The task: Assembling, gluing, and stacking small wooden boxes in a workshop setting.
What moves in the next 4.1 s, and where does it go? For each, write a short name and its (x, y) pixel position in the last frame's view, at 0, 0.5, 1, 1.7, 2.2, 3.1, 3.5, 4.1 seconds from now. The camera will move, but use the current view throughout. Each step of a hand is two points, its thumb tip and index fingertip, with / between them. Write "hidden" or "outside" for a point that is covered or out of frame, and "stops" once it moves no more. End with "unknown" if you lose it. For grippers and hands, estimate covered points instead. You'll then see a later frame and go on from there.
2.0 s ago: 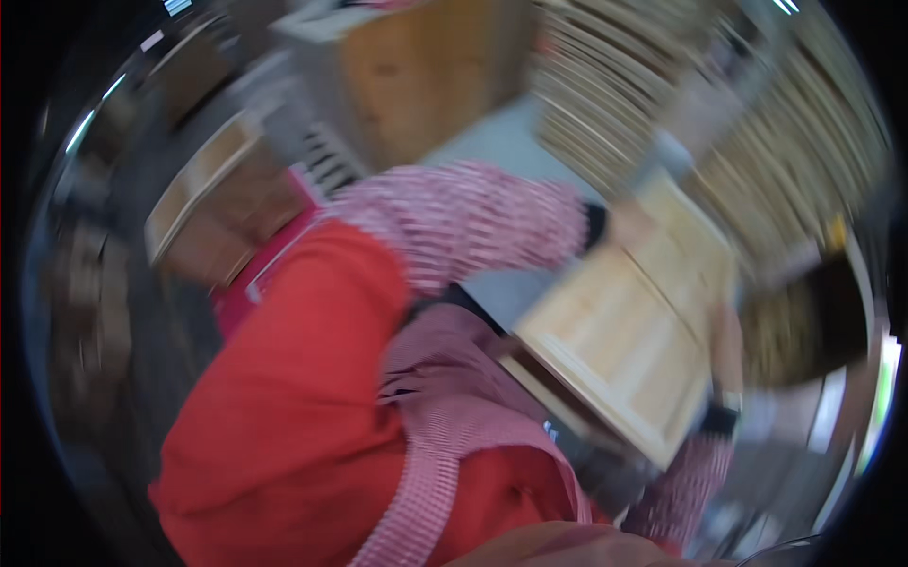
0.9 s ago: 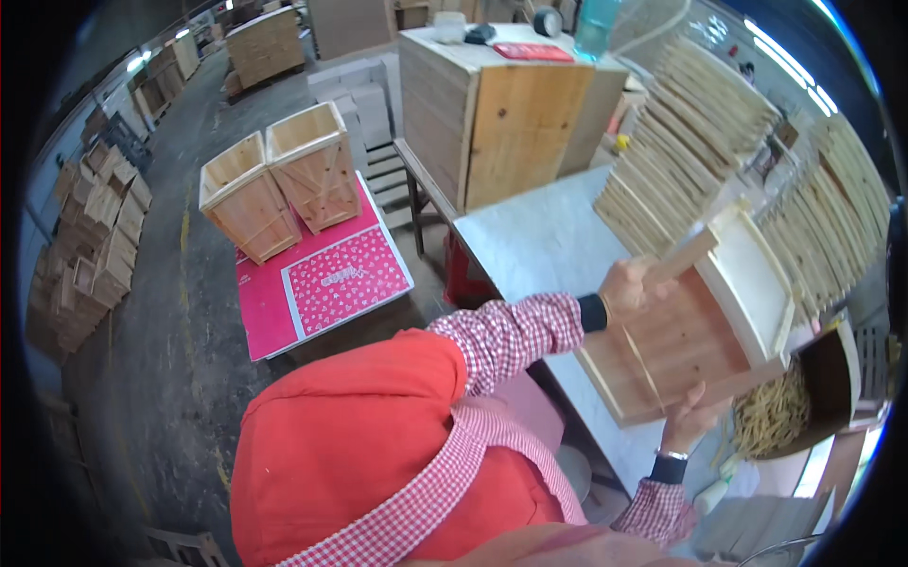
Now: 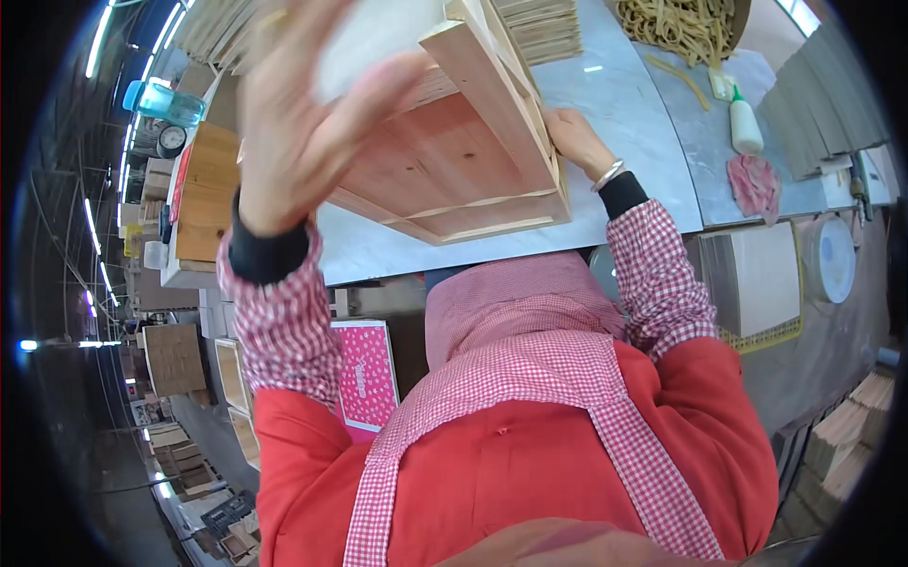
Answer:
tapered wooden box: (440, 128) (440, 159) (342, 223) (304, 134) (261, 99) (367, 80) (386, 63) (399, 90)
left hand: (408, 43)/outside (417, 51)/(419, 33) unknown
right hand: (545, 107)/(547, 125) (566, 88)/(572, 99) outside outside (628, 37)/(629, 34) outside outside outside

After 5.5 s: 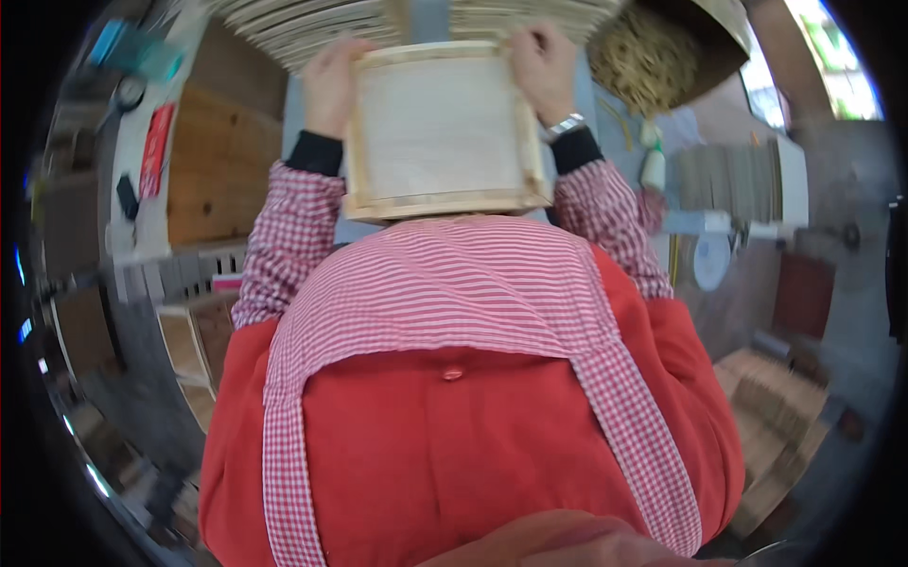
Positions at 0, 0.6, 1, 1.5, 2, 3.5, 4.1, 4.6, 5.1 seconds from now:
tapered wooden box: (443, 130) (408, 149) (404, 143) (441, 127) (441, 127) (440, 115) (445, 128) (444, 122) (424, 104)
tan rubber band: (619, 122) (606, 115) (596, 96) (491, 158) (414, 28) (533, 83) (572, 105) (523, 134) (449, 171)
left hand: (352, 37)/(372, 47) (313, 46)/(337, 56) (332, 43)/(336, 42) (482, 161)/(488, 130) (331, 82)/(305, 90) (374, 161)/(358, 123) (509, 146)/(492, 111) (514, 137)/(491, 108) (434, 183)/(421, 159)
right hand: (522, 29)/(521, 37) (606, 121)/(608, 118) (592, 97)/(595, 98) (519, 160)/(517, 146) (564, 51)/(591, 52) (547, 143)/(563, 143) (583, 84)/(593, 79) (515, 174)/(523, 167) (486, 162)/(495, 150)

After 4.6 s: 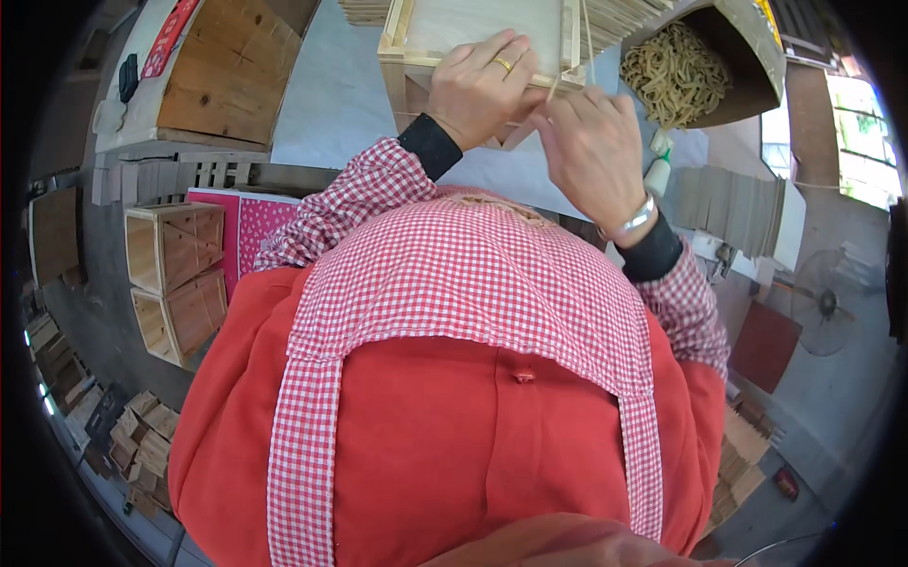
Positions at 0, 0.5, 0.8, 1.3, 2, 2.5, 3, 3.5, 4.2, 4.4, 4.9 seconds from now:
tapered wooden box: (480, 57) (468, 32) (464, 34) (480, 53) (467, 68) (498, 112) (493, 96) (503, 75) (456, 70) (470, 84) (502, 122)
tan rubber band: (560, 82) (489, 96) (421, 62) (478, 89) hidden hidden hidden hidden hidden hidden hidden
left hand: (543, 91)/(528, 57) (454, 112)/(450, 83) (417, 79)/(410, 58) (466, 105)/(457, 84) (421, 100)/(427, 110) (454, 58)/(455, 77) (430, 32)/(439, 42) (440, 11)/(455, 22) outside outside (453, 8)/(466, 13)
right hand: (541, 121)/(549, 118) (520, 97)/(534, 86) (415, 50)/(450, 46) (472, 74)/(503, 83) (515, 143)/(533, 142) (558, 196)/(570, 190) (594, 178)/(590, 175) (589, 98)/(590, 84) (568, 132)/(550, 135) (564, 121)/(546, 113) (621, 99)/(603, 88)

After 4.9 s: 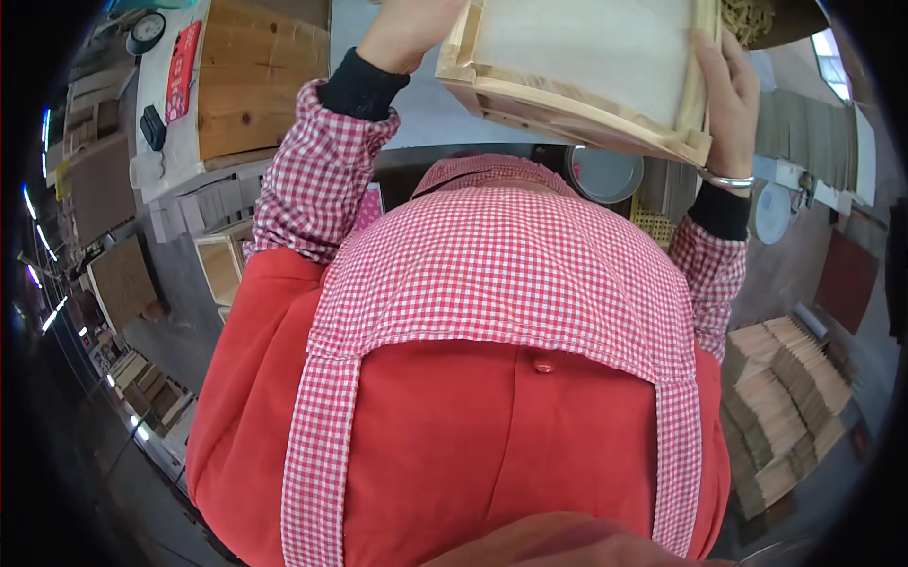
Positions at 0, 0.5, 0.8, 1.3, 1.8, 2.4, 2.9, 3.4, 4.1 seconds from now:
tapered wooden box: (582, 71) (555, 48) (553, 8) (571, 67) (606, 55) (580, 40) (566, 42) (575, 52) (512, 90)
left hand: outside outside (399, 15)/(428, 13) (431, 14)/(479, 13) outside outside outside (485, 26)/(489, 16) (472, 113)/(468, 76)
right hand: (699, 33)/(676, 21) outside (631, 36)/(623, 43) (667, 110)/(657, 85) (716, 147)/(704, 106) (697, 79)/(683, 52) (686, 4)/outside (684, 9)/outside outside

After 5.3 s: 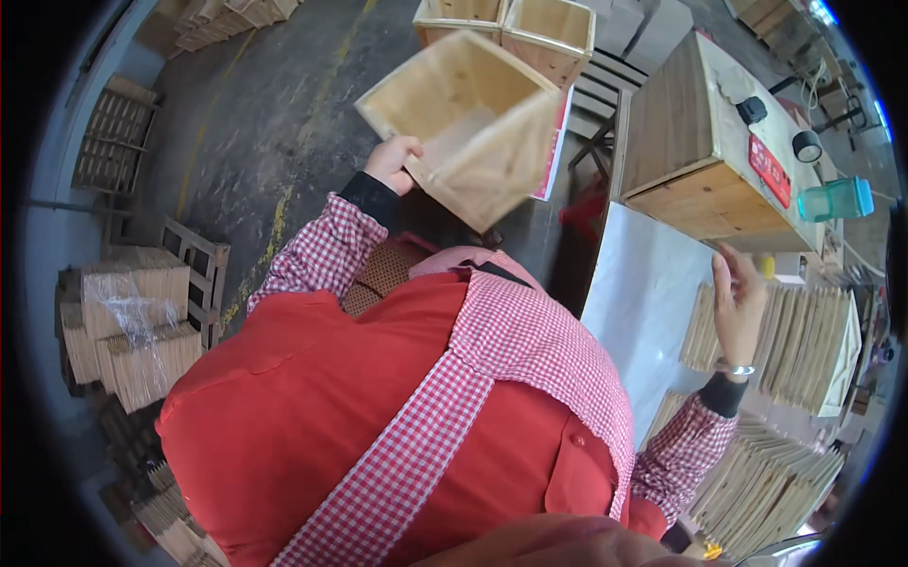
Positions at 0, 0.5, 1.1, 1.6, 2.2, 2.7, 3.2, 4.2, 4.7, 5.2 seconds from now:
tapered wooden box: (461, 128) (442, 91) (443, 77) stops
pair of grooved wooden panels: (790, 518) (790, 518) (790, 518) (790, 518) (780, 524) (712, 535) (691, 474) (633, 393) (578, 364) (578, 350)
left hand: (427, 151)/(433, 138) (440, 136)/(436, 129) (495, 144)/(502, 152) (824, 457)/(816, 453) (800, 497)/(803, 478) (674, 528)/(683, 552) (670, 430)/(670, 448) (613, 339)/(623, 337) (566, 330)/(570, 328) (555, 297)/(558, 294)
right hand: (719, 261)/(722, 251) (650, 301)/(648, 305) (630, 391)/(626, 395) outside outside outside/(610, 566) (464, 308)/(461, 308) (491, 401)/(485, 401) (604, 426)/(612, 434) (599, 412)/(609, 423)

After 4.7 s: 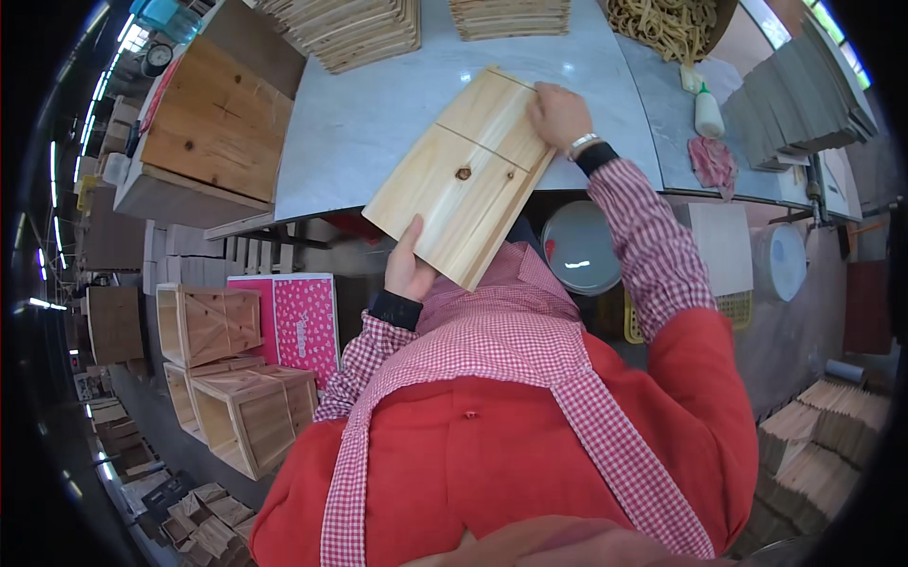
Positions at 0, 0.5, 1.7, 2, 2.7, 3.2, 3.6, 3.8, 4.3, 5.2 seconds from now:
pair of grooved wooden panels: (465, 177) (448, 185) (450, 190) (450, 192) (448, 192) (448, 193) (440, 195) (447, 195) stops
white glue bottle with green nozzle: (707, 113) (707, 113) (545, 77) (535, 72) (542, 90) (518, 86) (527, 112) (462, 132) (508, 162) (516, 172)
left hand: (416, 218)/(425, 209) (390, 247)/(397, 240) unknown
right hand: (533, 97)/(540, 81) (519, 115)/(528, 92) (550, 71)/(574, 72) (533, 66)/(566, 59) (544, 80)/(570, 82) (513, 81)/(546, 69) (525, 106)/(555, 100) (461, 125)/(493, 113) (501, 163)/(530, 135) (513, 172)/(538, 147)

